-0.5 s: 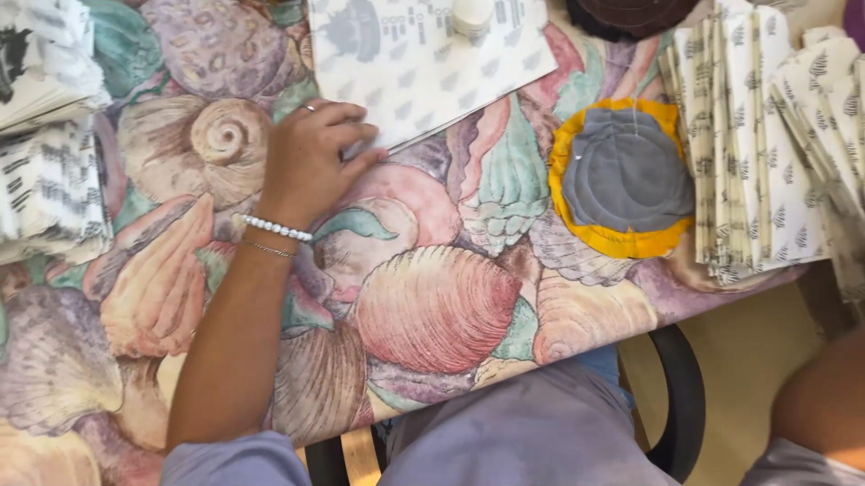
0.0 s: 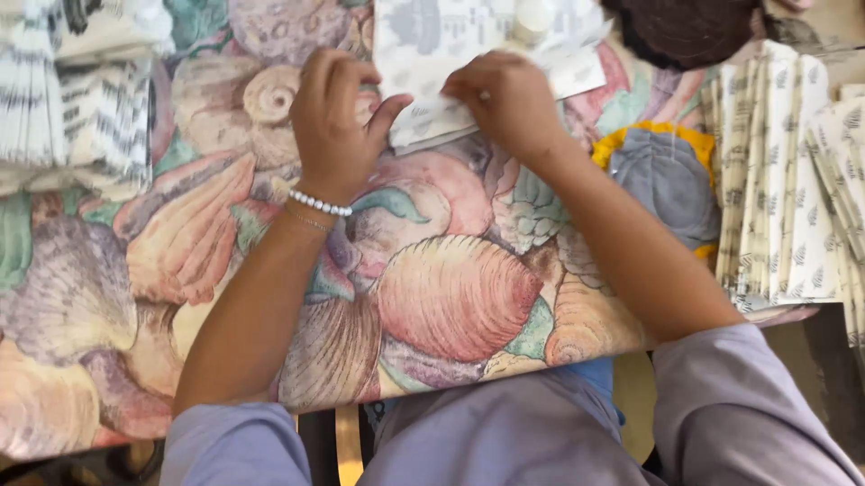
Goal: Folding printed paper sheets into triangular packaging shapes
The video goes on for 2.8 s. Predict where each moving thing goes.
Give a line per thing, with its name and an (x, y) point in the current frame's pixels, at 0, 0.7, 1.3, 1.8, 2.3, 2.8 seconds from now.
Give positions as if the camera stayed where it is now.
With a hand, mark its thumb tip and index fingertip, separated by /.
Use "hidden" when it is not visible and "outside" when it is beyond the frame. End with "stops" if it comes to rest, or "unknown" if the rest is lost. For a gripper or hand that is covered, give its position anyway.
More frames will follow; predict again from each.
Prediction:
white printed paper sheet: (480, 54) (477, 65) (478, 53) (474, 53) (469, 56) (460, 61)
left hand: (417, 93)/(383, 82) (420, 121)/(416, 120) (407, 112)/(410, 116) (371, 56)/(354, 60) (359, 55)/(384, 88) (386, 101)/(367, 72)
right hand: (444, 82)/(445, 85) (443, 121)/(445, 106) (460, 77)/(461, 69) (439, 98)/(445, 91) (442, 96)/(453, 80) (452, 71)/(481, 60)

